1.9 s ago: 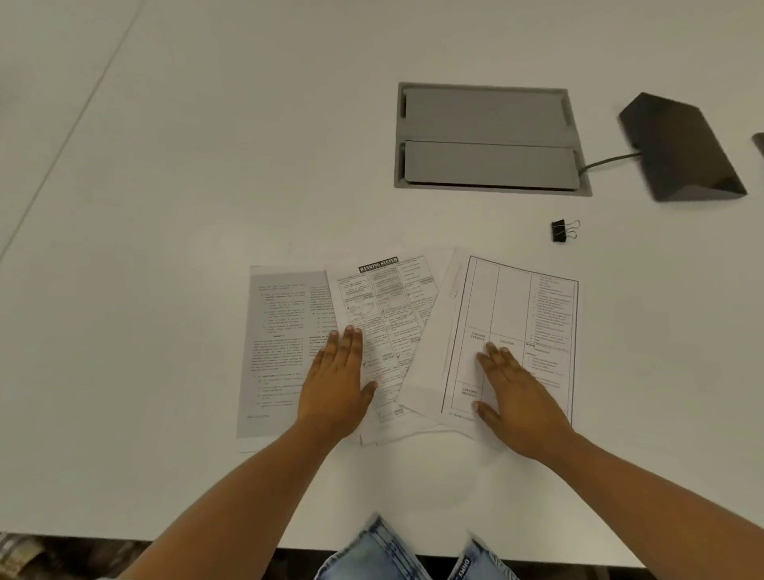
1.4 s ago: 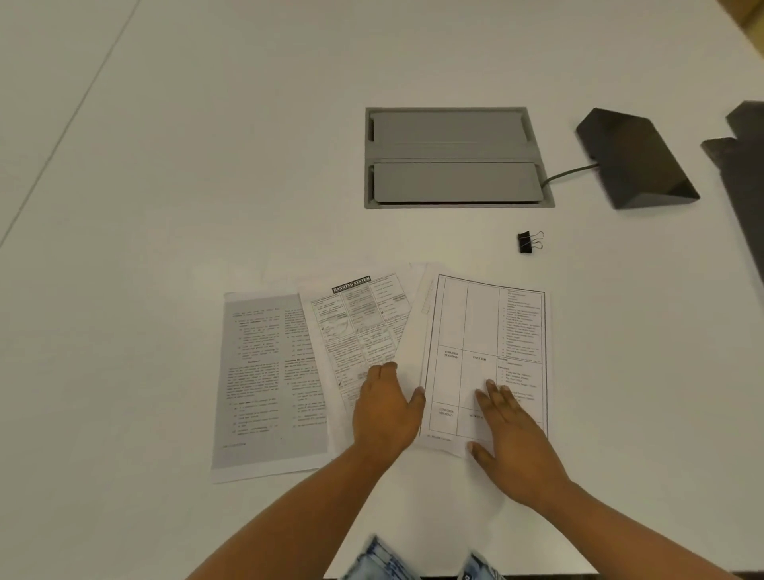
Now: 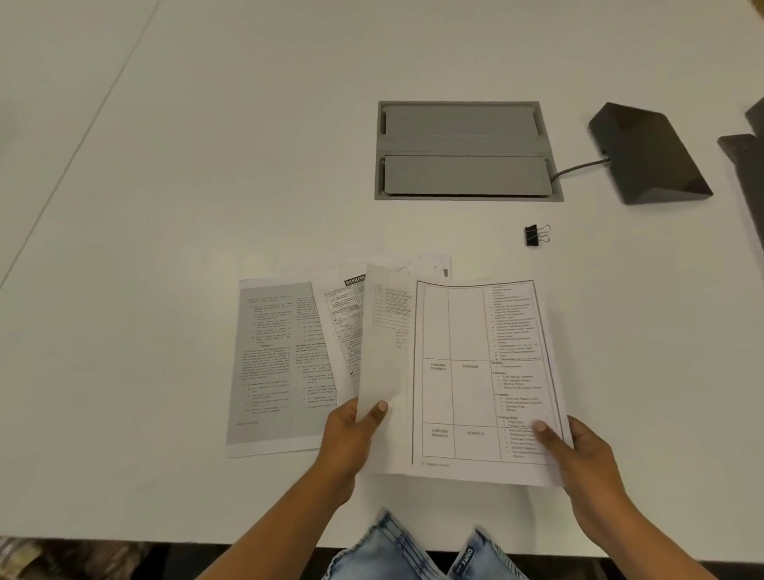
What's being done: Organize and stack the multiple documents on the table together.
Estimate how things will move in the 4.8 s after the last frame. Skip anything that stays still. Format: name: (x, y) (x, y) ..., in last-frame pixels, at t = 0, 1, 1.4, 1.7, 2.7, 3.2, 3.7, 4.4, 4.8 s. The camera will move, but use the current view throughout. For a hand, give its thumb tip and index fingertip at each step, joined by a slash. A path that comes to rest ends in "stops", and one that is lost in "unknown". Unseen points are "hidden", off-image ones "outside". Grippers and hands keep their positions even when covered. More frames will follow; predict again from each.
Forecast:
sheets with large bordered table: (468, 377) (496, 363) (514, 374) (518, 379) (523, 379) (521, 384) (538, 388) (533, 395) (550, 401)
Banking System printed sheets: (346, 329) (367, 335) (377, 340) (384, 356) (372, 374) (381, 370) (384, 373) (383, 378) (394, 382)
left hand: (384, 399)/(387, 392) (382, 384)/(329, 373) (354, 374)/(356, 371) (367, 393)/(350, 383) (325, 375)/(327, 364) (359, 360)/(332, 346) (350, 358)/(340, 354) (356, 358)/(337, 349) (358, 360)/(346, 346)
right hand: (534, 422)/(534, 411) (528, 422)/(532, 389) (543, 434)/(551, 403) (553, 435)/(556, 407) (557, 435)/(560, 409) (547, 431)/(561, 413) (559, 441)/(575, 419) (558, 431)/(574, 412) (589, 460)/(593, 426)

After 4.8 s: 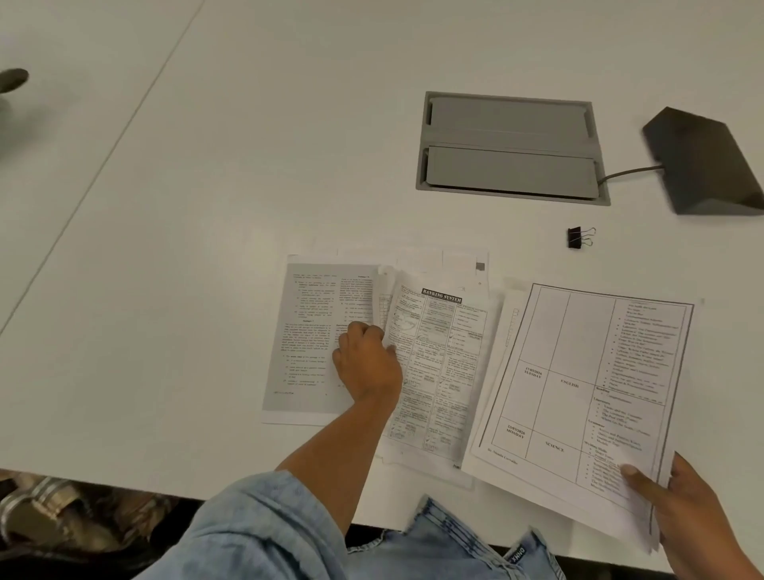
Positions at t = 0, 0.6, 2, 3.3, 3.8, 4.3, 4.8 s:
sheets with large bordered table: (585, 405) (588, 402) (561, 315) hidden hidden hidden hidden
Banking System printed sheets: (434, 368) (437, 375) (455, 355) (497, 343) (539, 320) (497, 312) (485, 261)
gray photocopied text sheet: (319, 337) (319, 337) (319, 337) (346, 339) (394, 392) stops
handwritten notes sheets: hidden hidden hidden (437, 412) (489, 407) stops
left hand: (390, 346)/(379, 332) (399, 343)/(384, 322) (399, 323)/(385, 316) (409, 421)/(391, 364) (453, 335)/(398, 266) (450, 313)/(449, 284) (427, 272)/(426, 251)
right hand: (622, 467)/(628, 435) (629, 466)/(637, 439) (527, 403)/(517, 371) (531, 379)/(531, 361) (580, 356)/(576, 334) (539, 334)/(535, 310) (553, 312)/(534, 305)

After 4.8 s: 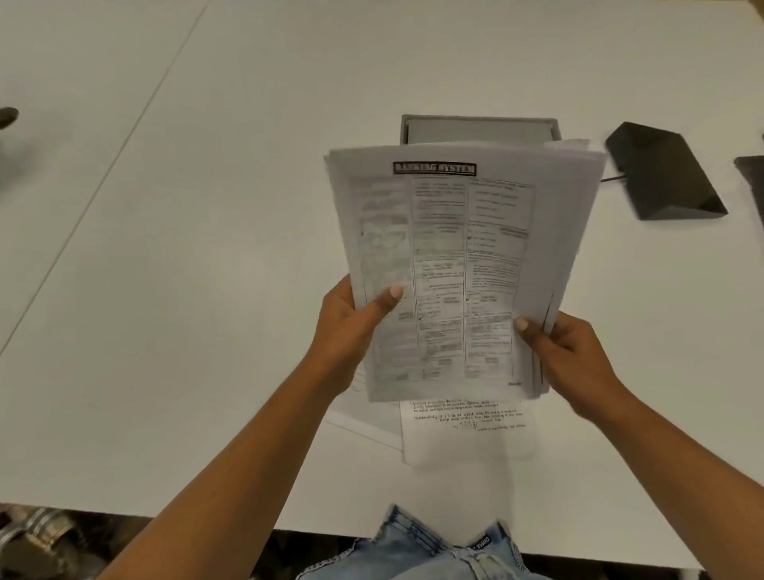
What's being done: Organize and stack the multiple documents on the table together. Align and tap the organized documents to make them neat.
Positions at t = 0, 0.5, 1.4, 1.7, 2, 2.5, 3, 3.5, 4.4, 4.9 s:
Banking System printed sheets: (454, 275) (349, 306) (319, 320) (324, 326) (324, 332) (327, 334) (307, 339) (289, 336) (356, 280) hidden
gray photocopied text sheet: (370, 413) (370, 413) (370, 413) (370, 413) (473, 322) (442, 334) (405, 347) (361, 364) hidden hidden
handwritten notes sheets: (466, 421) (468, 363) (490, 357) (448, 394) (439, 401) (452, 391) (446, 377) (472, 357) (445, 326) (434, 336)
left hand: (400, 288)/(399, 268) (309, 361)/(315, 351) (289, 373)/(291, 363) (291, 377)/(294, 368) (290, 380)/(291, 372) (295, 383)/(295, 375) (277, 388)/(279, 379) (259, 386)/(261, 377) (346, 351)/(383, 353) (383, 367)/(387, 351)
right hand: (519, 319)/(502, 313) (500, 389)/(522, 379) (521, 401)/(527, 390) (469, 429)/(495, 425) (455, 437)/(505, 423) (472, 437)/(496, 440) (452, 436)/(483, 430) (513, 408)/(512, 401) (493, 380)/(487, 360) (488, 388)/(485, 356)

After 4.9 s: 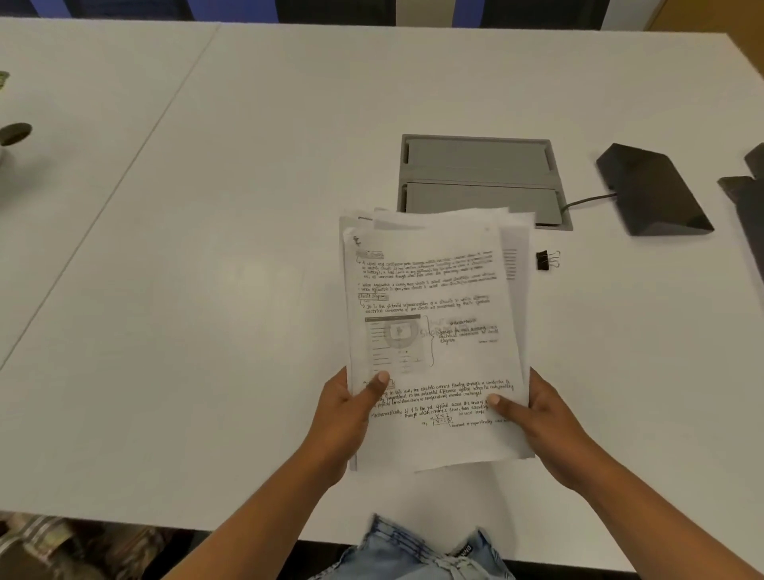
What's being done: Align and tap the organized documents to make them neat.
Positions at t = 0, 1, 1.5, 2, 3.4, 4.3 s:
handwritten notes sheets: (436, 344) (363, 369) (341, 360) (333, 353) (324, 326) hidden
mebooksfree textbook sheets: hidden hidden (465, 362) (464, 363) (425, 330) (429, 262)
left hand: (387, 374)/(390, 359) (318, 405)/(321, 393) (305, 394)/(307, 382) (308, 385)/(304, 368) (335, 346)/(353, 339) (389, 283)/(379, 252)
right hand: (488, 395)/(485, 364) (470, 425)/(503, 402) (510, 403)/(517, 412) (515, 409)/(518, 408) (502, 359)/(490, 347) (489, 309)/(482, 286)

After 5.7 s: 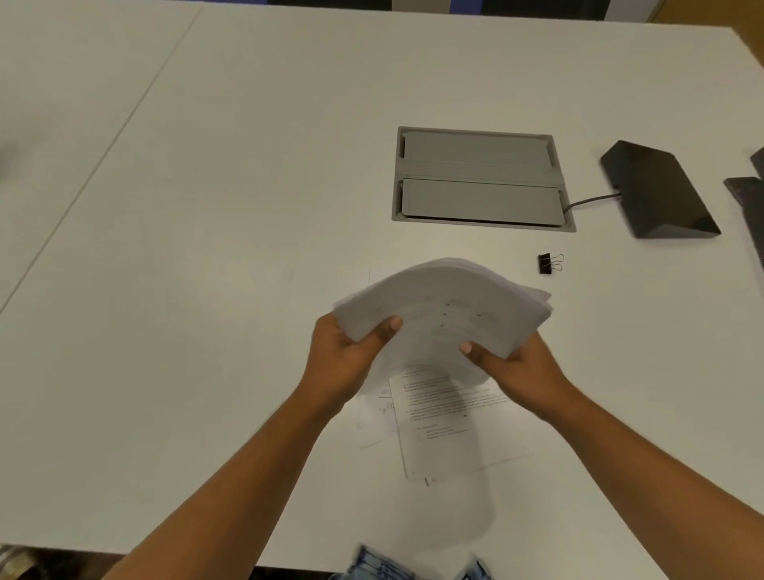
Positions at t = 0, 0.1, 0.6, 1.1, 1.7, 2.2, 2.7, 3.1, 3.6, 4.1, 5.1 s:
mebooksfree textbook sheets: (442, 321) (445, 317) (426, 358) (331, 364) (311, 372) (321, 379) (324, 381) (318, 381) (339, 343) hidden hidden
printed exam question sheets: (451, 413) (451, 413) (456, 391) (460, 374) (458, 372) (485, 369) (488, 373) (517, 359) (461, 349) (440, 337) (426, 348)
left hand: (398, 316)/(393, 292) (398, 318)/(397, 304) (369, 370)/(376, 355) (282, 376)/(294, 370) (267, 386)/(278, 378) (275, 388)/(284, 382) (277, 388)/(287, 381) (274, 389)/(283, 384) (334, 369)/(347, 358) (389, 384)/(396, 344) (379, 362)/(379, 345)
right hand: (464, 340)/(468, 316) (460, 350)/(461, 329) (479, 363)/(461, 357) (489, 405)/(536, 399) (507, 412)/(532, 410) (538, 408)/(543, 397) (544, 413)/(547, 407) (557, 422)/(550, 407) (519, 411)/(508, 394) (490, 375)/(483, 350) (482, 356)/(467, 347)

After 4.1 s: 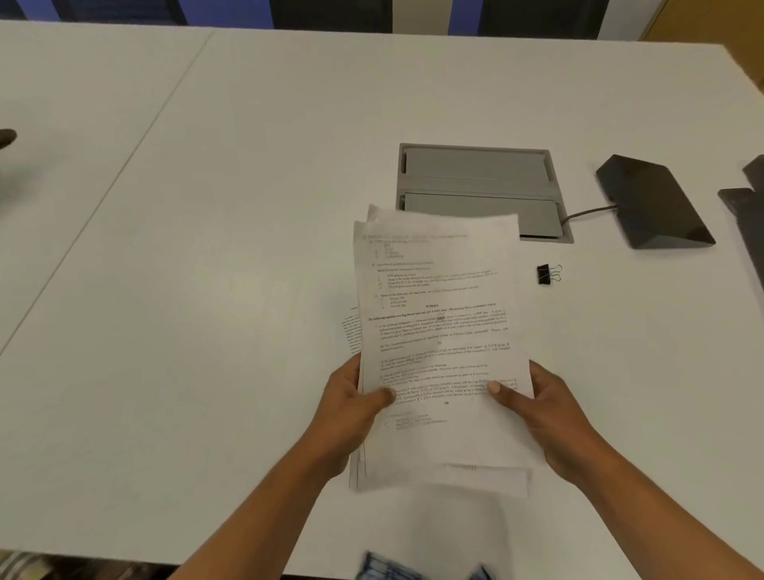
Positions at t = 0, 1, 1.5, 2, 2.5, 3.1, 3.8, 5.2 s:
printed exam question sheets: (442, 347) (429, 358) (325, 397) (299, 384) (301, 382) (326, 345) hidden hidden
chemistry diagram sheets: hidden hidden (443, 357) (437, 358) (479, 343) (437, 358) (455, 356) (538, 415)
text sheets with small data grid: hidden hidden hidden (376, 332) (376, 332) (376, 332) (376, 332) (407, 353)
left hand: (394, 393)/(400, 354) (383, 372)/(384, 355) (281, 409)/(286, 402) (265, 396)/(269, 390) (270, 397)/(273, 390) (343, 381)/(347, 368) (389, 369)/(395, 357) (390, 394)/(358, 393)
right hand: (490, 383)/(483, 359) (482, 365)/(468, 356) (469, 394)/(502, 396) (466, 400)/(491, 397) (544, 389)/(539, 382) (511, 407)/(501, 397) (524, 389)/(504, 372) (592, 431)/(590, 408)

